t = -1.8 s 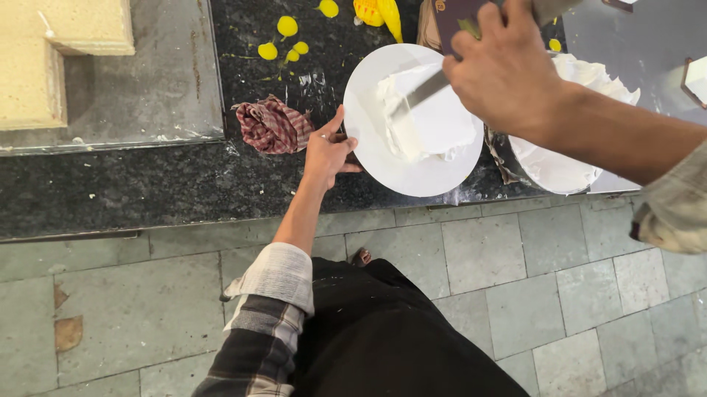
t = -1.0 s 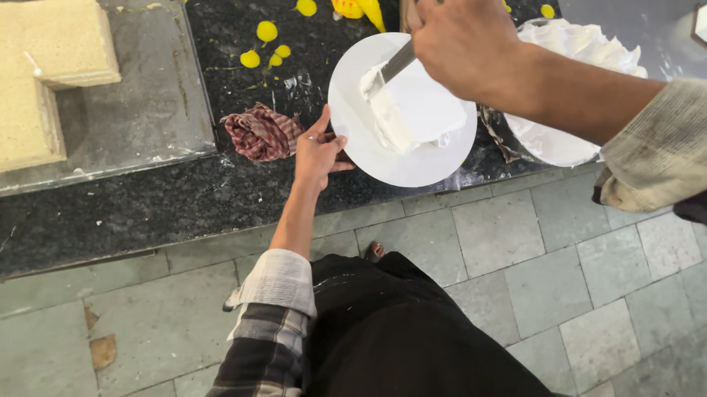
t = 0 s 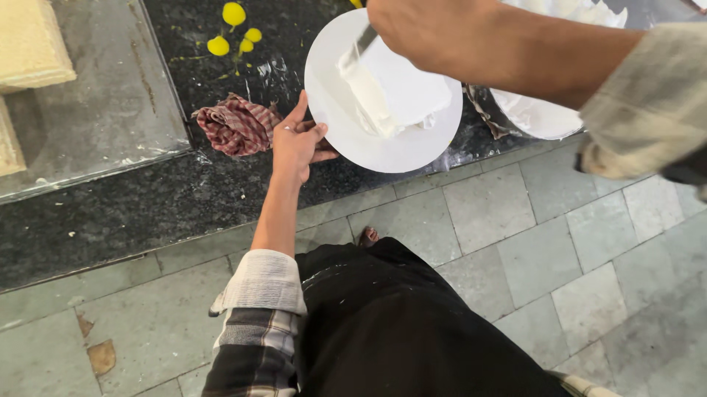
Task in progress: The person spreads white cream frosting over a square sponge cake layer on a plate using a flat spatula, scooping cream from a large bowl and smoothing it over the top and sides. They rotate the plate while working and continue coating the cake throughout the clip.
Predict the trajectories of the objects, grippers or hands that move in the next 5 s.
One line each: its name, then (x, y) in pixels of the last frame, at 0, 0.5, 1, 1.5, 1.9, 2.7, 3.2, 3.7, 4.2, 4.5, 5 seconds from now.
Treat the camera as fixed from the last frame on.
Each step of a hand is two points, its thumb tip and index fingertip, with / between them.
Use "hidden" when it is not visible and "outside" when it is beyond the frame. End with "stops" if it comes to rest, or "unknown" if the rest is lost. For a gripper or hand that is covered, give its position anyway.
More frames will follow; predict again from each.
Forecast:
flat metal icing spatula: (373, 31) (414, 67) (436, 70) (412, 42) (525, 107) (643, 101) (573, 134) (586, 151) (528, 162) (605, 150) (528, 138)
round white plate with square frosted cake: (383, 90) (383, 90) (387, 92) (388, 92) (386, 92) (382, 94) (367, 101) (360, 104) (366, 101) (367, 101) (380, 97)
left hand: (326, 120)/(307, 84) (328, 122)/(309, 83) (331, 118)/(311, 82) (332, 121)/(312, 84) (312, 58)/(284, 14) (333, 140)/(310, 106) (318, 150)/(296, 117) (316, 156)/(294, 122) (323, 155)/(298, 124) (322, 153)/(298, 121) (332, 146)/(309, 113)
right hand: (416, 24)/(425, 23) (451, 60)/(453, 51) (458, 75)/(439, 61) (450, 40)/(456, 36) (570, 104)/(521, 95) (651, 106)/(618, 99) (585, 146)/(581, 132) (599, 153)/(582, 140) (539, 163)/(526, 154) (612, 156)/(592, 139) (553, 158)/(540, 148)

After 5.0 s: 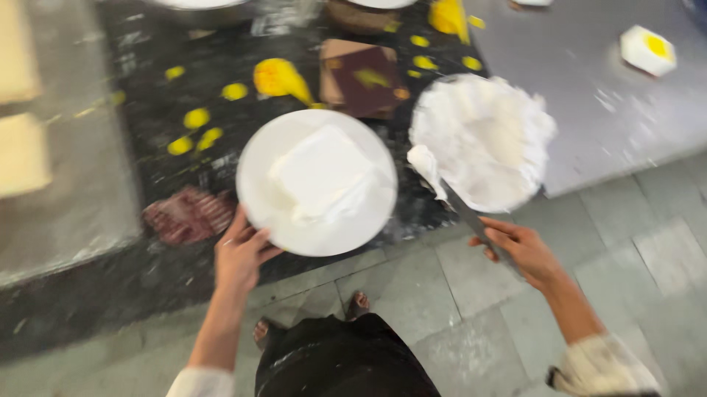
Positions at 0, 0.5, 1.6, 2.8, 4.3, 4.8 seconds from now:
flat metal icing spatula: (466, 214) (338, 178) (319, 156) (290, 146) (275, 135) (300, 144)
left hand: (267, 231)/(249, 201) (265, 210)/(248, 176) (268, 210)/(248, 177) (270, 212)/(251, 180) stops
right hand: (491, 234)/(481, 222) (348, 188)/(322, 172) (331, 164)/(319, 153) (310, 141)/(299, 133) (286, 130)/(263, 119) (323, 138)/(322, 133)

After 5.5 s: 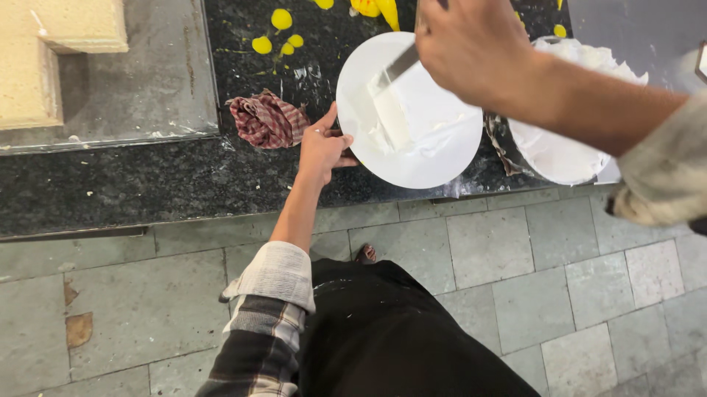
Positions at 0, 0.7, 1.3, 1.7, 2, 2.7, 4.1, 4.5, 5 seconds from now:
flat metal icing spatula: (418, 52) (501, 87) (485, 103) (504, 123) (522, 142) (441, 106) (540, 126) (437, 66) (514, 87)
left hand: (352, 135)/(339, 99) (346, 124)/(330, 91) (355, 136)/(340, 99) (354, 132)/(342, 95) (351, 123)/(339, 85) (350, 134)/(339, 101) (348, 115)/(333, 83) (355, 144)/(337, 112) (357, 139)/(340, 107)
right hand: (448, 51)/(443, 33) (510, 92)/(486, 79) (505, 105)/(500, 96) unknown

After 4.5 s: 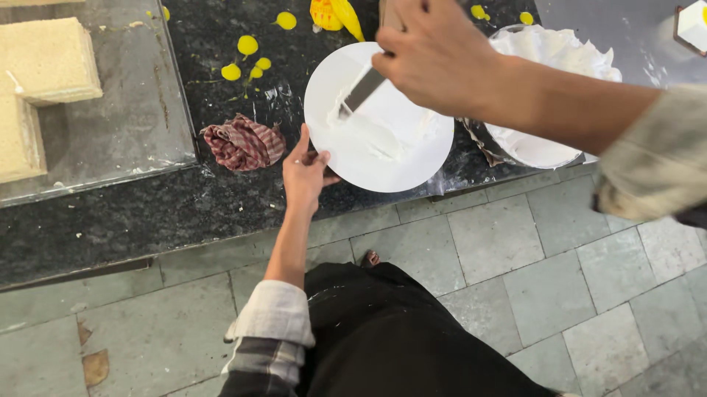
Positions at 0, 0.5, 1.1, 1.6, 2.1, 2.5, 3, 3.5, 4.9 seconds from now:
flat metal icing spatula: (381, 69) (458, 79) (438, 69) (486, 111) (417, 96) (518, 114) (455, 103) (535, 102) (493, 204)
round white plate with square frosted cake: (379, 117) (382, 114) (384, 112) (383, 113) (375, 117) (376, 115) (375, 116) (371, 120) (345, 132)
left hand: (327, 153)/(307, 124) (329, 148)/(309, 119) (327, 141)/(310, 112) (325, 142)/(308, 110) (322, 148)/(307, 120) (315, 128)/(299, 99) (328, 159)/(307, 130) (312, 145)/(302, 123) (270, 147)/(262, 138)
right hand: (398, 66)/(394, 55) (458, 101)/(435, 86) (443, 83)/(423, 69) (503, 111)/(473, 109) (424, 105)/(418, 91) (524, 118)/(502, 108) (467, 118)/(434, 102) (537, 118)/(527, 111) (486, 244)/(496, 219)

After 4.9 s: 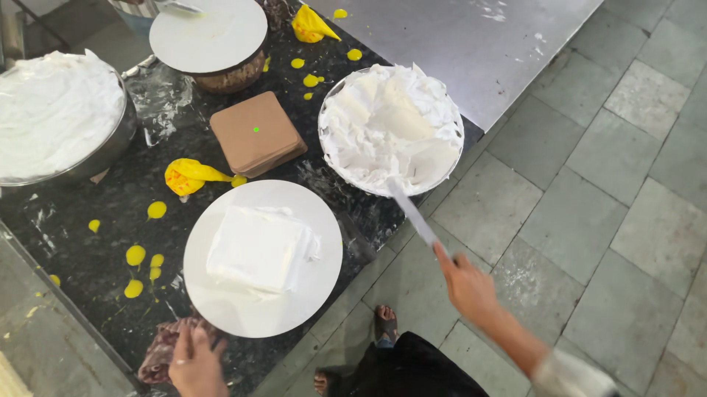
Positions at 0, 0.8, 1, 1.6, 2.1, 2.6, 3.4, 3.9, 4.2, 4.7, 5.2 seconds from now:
flat metal icing spatula: (425, 232) (440, 206) (404, 227) (376, 244) (326, 307) (497, 223) (406, 227) (370, 250) (360, 268) (501, 224) (459, 234)
left hand: (200, 328)/(192, 321) (245, 335)/(215, 320) (256, 330)/(223, 316) (243, 335)/(209, 317) (244, 334)/(210, 318) (257, 340)/(228, 327) (261, 335)/(217, 328) (253, 330)/(215, 316) (262, 330)/(226, 319) (262, 335)/(239, 317) (264, 342)/(242, 324)
right hand: (443, 271)/(437, 243) (457, 216)/(442, 201) (439, 253)/(425, 247) (401, 266)/(381, 247) (375, 311)/(354, 295) (550, 252)/(518, 234) (451, 266)/(432, 246) (402, 273)/(377, 252) (400, 299)/(379, 282) (513, 250)/(509, 217) (489, 263)/(469, 239)

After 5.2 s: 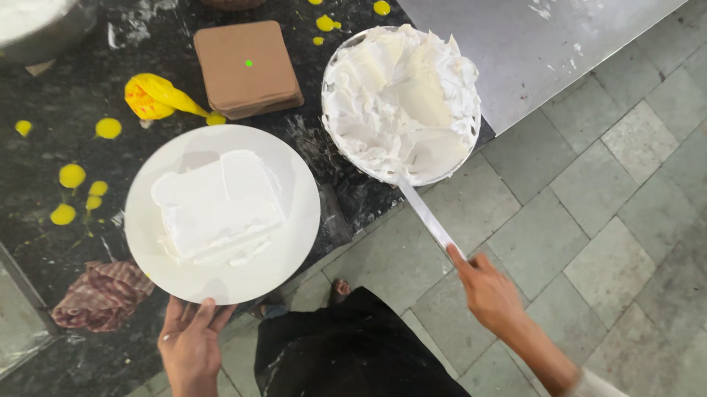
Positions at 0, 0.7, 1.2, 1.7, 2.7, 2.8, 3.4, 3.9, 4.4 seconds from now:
flat metal icing spatula: (442, 237) (463, 190) (359, 227) (299, 260) (493, 184) (469, 188) (359, 240) (327, 249) (378, 231)
left hand: (209, 303)/(188, 279) (201, 297)/(187, 274) (191, 294)/(148, 262) (195, 295)/(149, 266) (185, 304)/(147, 276) (189, 302)/(148, 276) (186, 295)/(144, 269) (181, 296)/(141, 266) (202, 305)/(161, 282)
right hand: (464, 273)/(451, 244) (487, 199)/(464, 182) (391, 266)/(372, 237) (351, 293)/(323, 270) (521, 187)/(480, 174) (501, 197)/(472, 181) (390, 276)/(372, 250) (360, 281)/(333, 255) (402, 278)/(392, 249)

